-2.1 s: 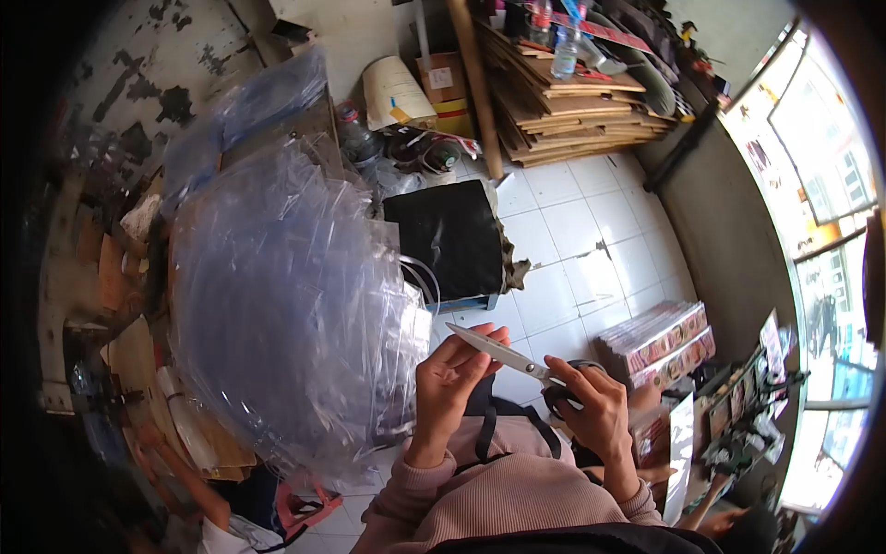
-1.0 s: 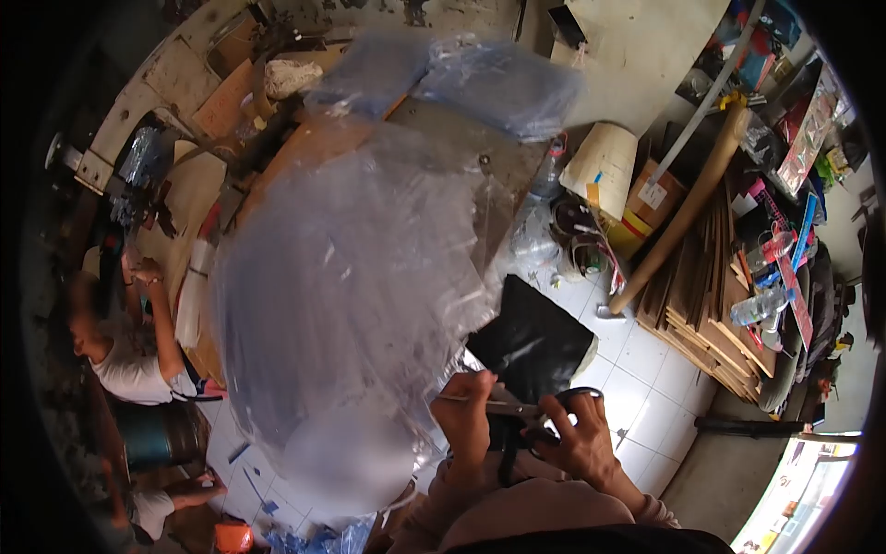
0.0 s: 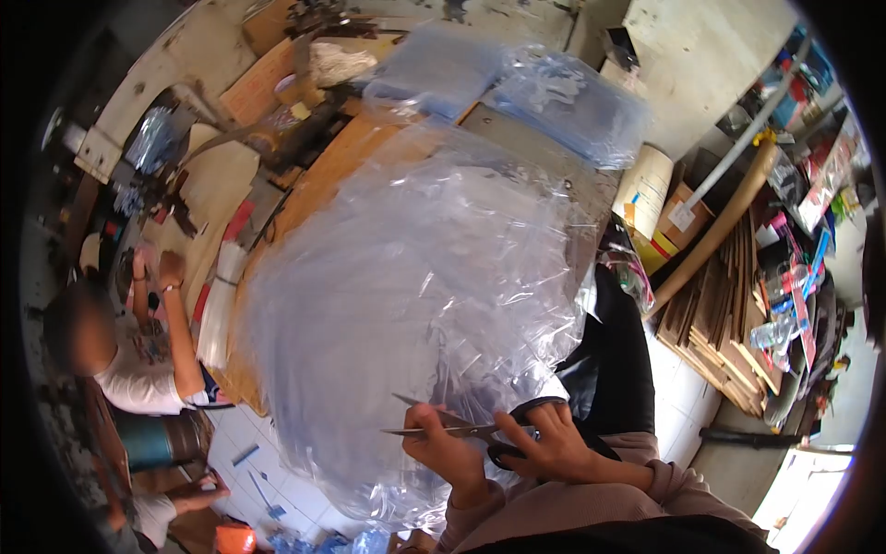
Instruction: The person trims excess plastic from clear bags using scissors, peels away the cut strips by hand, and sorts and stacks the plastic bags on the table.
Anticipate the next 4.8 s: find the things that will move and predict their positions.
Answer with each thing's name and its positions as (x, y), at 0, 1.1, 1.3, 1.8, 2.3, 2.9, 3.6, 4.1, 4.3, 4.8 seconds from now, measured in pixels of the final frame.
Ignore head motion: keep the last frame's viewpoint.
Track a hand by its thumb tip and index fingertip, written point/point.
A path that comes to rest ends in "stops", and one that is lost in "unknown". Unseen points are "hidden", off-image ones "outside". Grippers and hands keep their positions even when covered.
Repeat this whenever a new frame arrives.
black-handled metal scissors: (473, 431) (568, 265) (582, 274) (599, 300) (600, 276) (619, 212) (569, 205) (574, 214) (566, 215) (587, 245)
left hand: (424, 401)/(441, 410) (557, 249)/(548, 251) (559, 258)/(559, 265) (557, 318)/(568, 301) (550, 337)/(559, 329) (511, 370)/(518, 349) (509, 358)/(522, 338) (512, 345)/(511, 335) (512, 345)/(509, 336) (521, 336)/(529, 328)
right hand: (501, 454)/(498, 414) (589, 293)/(571, 252) (600, 298)/(586, 259) (609, 324)/(597, 286) (617, 316)/(600, 273) (639, 203)/(612, 227) (619, 193)/(549, 230) (618, 203)/(557, 239) (612, 205)/(549, 242) (633, 239)/(574, 274)

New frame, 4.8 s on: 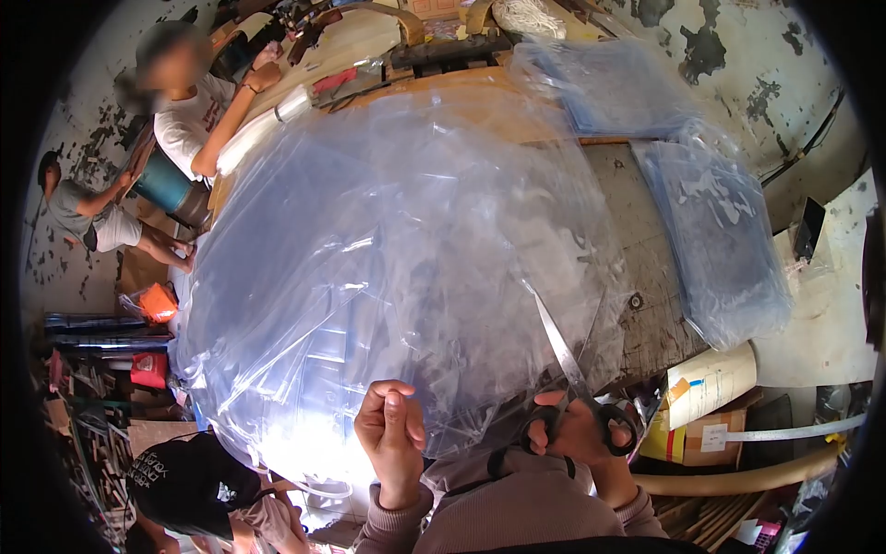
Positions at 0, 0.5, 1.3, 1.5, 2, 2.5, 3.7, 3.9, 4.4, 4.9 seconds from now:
black-handled metal scissors: (577, 384) (527, 434) (554, 419) (548, 417) (558, 422) (556, 428) (574, 417) (587, 418) (573, 413) (567, 414)
clear plastic bag: (450, 284) (450, 284) (450, 284) (469, 275) (417, 282) (414, 288) (384, 263) (222, 210) (286, 282) (286, 282)
left hand: (387, 389)/(408, 391) (396, 400)/(412, 391) (447, 365)/(411, 337) (446, 368)/(407, 342) (495, 388)/(448, 362) (493, 391)/(459, 375) (354, 436)/(322, 396) (275, 441)/(246, 414) (322, 430)/(268, 405) (465, 428)/(445, 407)
right hand: (629, 434)/(533, 397) (529, 473)/(493, 433) (551, 465)/(527, 416) (543, 459)/(523, 415) (549, 451)/(530, 438) (545, 453)/(527, 444) (552, 430)/(552, 407) (566, 432)/(566, 407) (544, 440)/(550, 403) (538, 449)/(545, 418)

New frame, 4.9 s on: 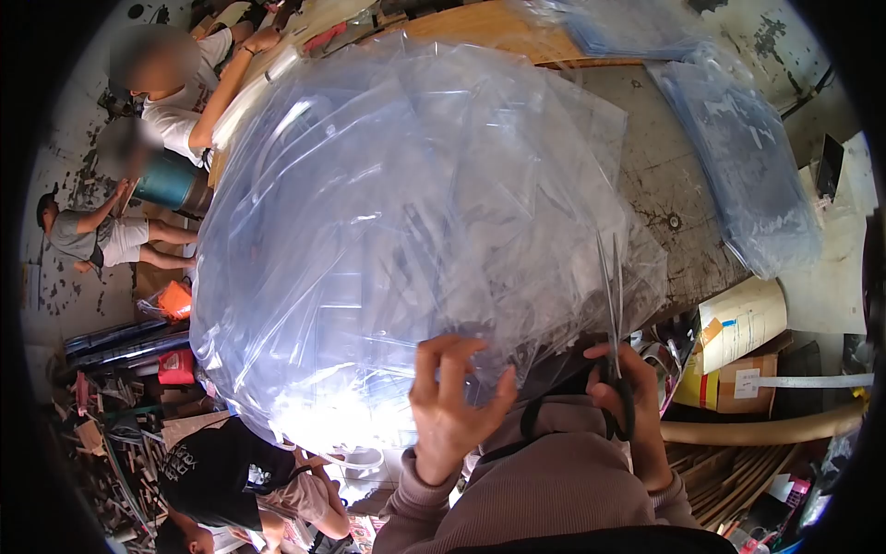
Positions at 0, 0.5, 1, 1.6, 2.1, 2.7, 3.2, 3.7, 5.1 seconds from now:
black-handled metal scissors: (615, 349) (644, 321) (601, 289) (607, 289) (610, 300) (640, 294) (635, 362) (608, 392) (608, 374)
clear plastic bag: (436, 249) (458, 265) (408, 266) (402, 271) (404, 272) (371, 261) (393, 251) (440, 280) (438, 294)
left hand: (504, 373)/(480, 349) (550, 354)/(540, 350) (558, 356)/(527, 356) (557, 354)/(530, 347) (561, 372)/(539, 341) (553, 340)/(584, 297) (562, 321)/(570, 298) (547, 286)/(594, 196) (548, 271)/(567, 252)
right hand: (587, 392)/(591, 355) (591, 361)/(608, 319) (558, 326)/(570, 288) (568, 326)/(578, 288) (571, 338)/(586, 292) (589, 344)/(607, 294) (595, 405)/(614, 355) (580, 431)/(607, 388) (593, 432)/(601, 385)

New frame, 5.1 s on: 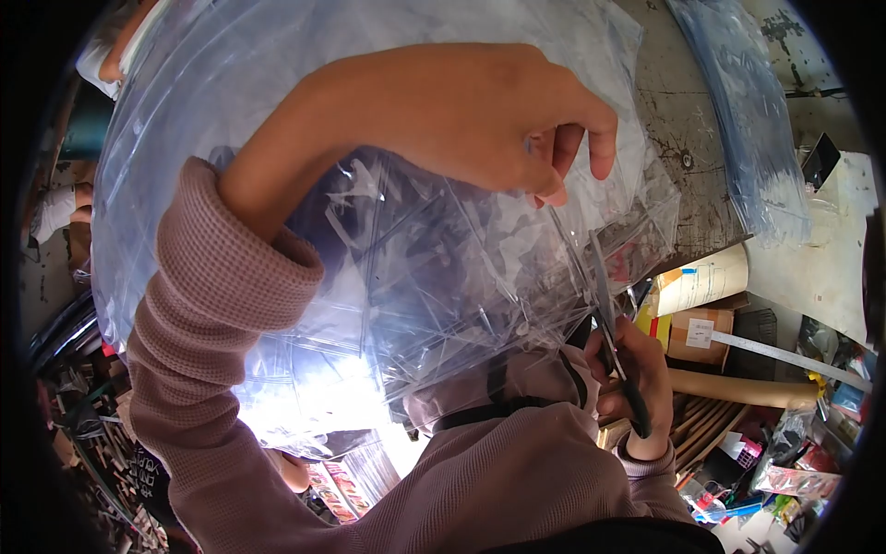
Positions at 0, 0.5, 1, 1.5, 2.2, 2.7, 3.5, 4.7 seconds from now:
black-handled metal scissors: (609, 339) (608, 334) (608, 337) (607, 336) (606, 339) (605, 329) (605, 321) (601, 316)
clear plastic bag: (381, 229) (384, 226) (385, 227) (385, 225) (384, 225) (379, 212) stops
left hand: (558, 198)/(584, 173) (549, 192)/(578, 170) (550, 192)/(572, 172) (552, 185)/(569, 175) (545, 189)/(573, 158) (565, 152)/(563, 131) (559, 144)/(562, 122) (515, 135)/(563, 124)
right hand: (597, 418)/(594, 348) (595, 415)/(593, 350) (605, 414)/(596, 349) (596, 416)/(597, 355) (591, 414)/(588, 343) (604, 418)/(589, 348) (603, 409)/(590, 339) (589, 400)/(586, 335)

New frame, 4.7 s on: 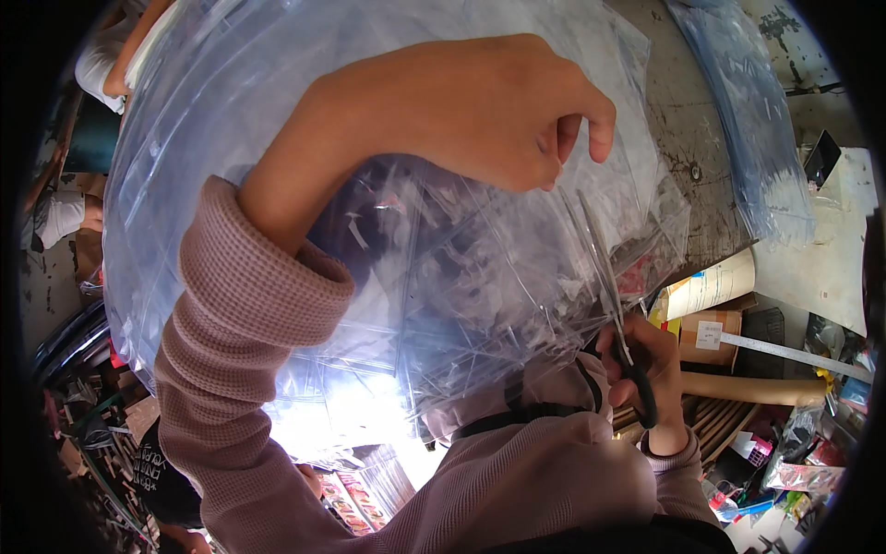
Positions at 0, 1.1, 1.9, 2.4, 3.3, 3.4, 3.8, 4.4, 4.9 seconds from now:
clear plastic bag: (401, 233) (398, 227) (397, 220) (389, 208) (382, 214) (381, 214) (374, 215) stops
left hand: (539, 160)/(583, 147) (543, 164)/(589, 146) (540, 163)/(591, 140) (536, 147)/(567, 117) (547, 166)/(536, 135) (545, 165)/(534, 133) (545, 164)/(530, 134) (549, 176)/(535, 152) (551, 177)/(535, 148)
right hand: (610, 408)/(604, 346) (610, 399)/(603, 337) (600, 408)/(598, 336) (594, 400)/(600, 339) (599, 417)/(600, 342) (595, 422)/(597, 344) (603, 423)/(597, 344) (598, 429)/(596, 339) (600, 431)/(597, 345)

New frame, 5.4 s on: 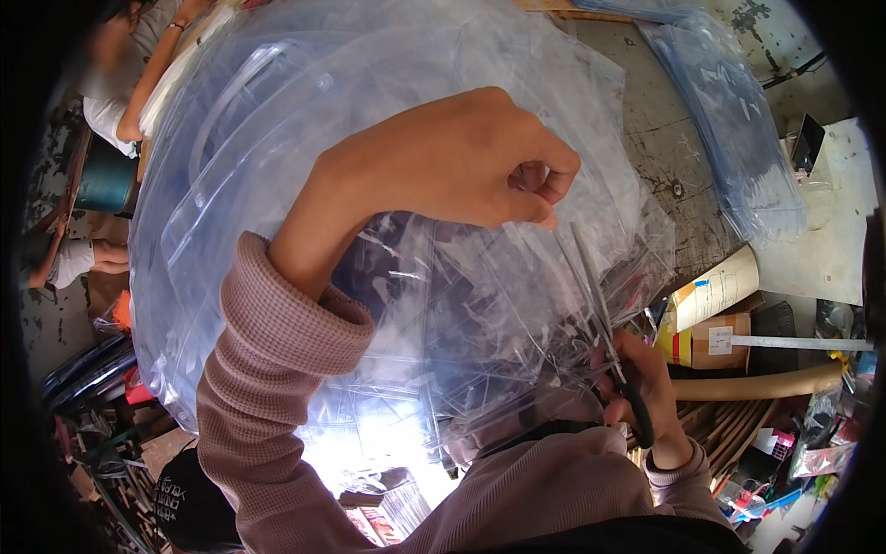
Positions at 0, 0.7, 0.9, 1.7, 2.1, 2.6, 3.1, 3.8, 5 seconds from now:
black-handled metal scissors: (612, 355) (609, 350) (610, 350) (608, 346) (608, 342) (611, 339) (686, 243) (679, 202) (679, 202)
clear plastic bag: (401, 266) (400, 264) (401, 262) (397, 256) (398, 251) (392, 245) (398, 243) (388, 244) (390, 232)
left hand: (536, 217)/(526, 200) (540, 216)/(527, 200) (540, 215)/(528, 199) (527, 203)/(519, 184) (526, 193)/(525, 167) (507, 168)/(525, 145) (512, 181)/(521, 172) (523, 211)/(526, 199) (559, 371)/(555, 369)
right hand: (606, 427)/(600, 358) (597, 415)/(603, 331) (599, 420)/(600, 343) (592, 408)/(610, 321) (593, 409)/(596, 340) (601, 404)/(597, 335) (656, 284)/(689, 241) (583, 286)/(579, 265) (581, 236)/(583, 214)

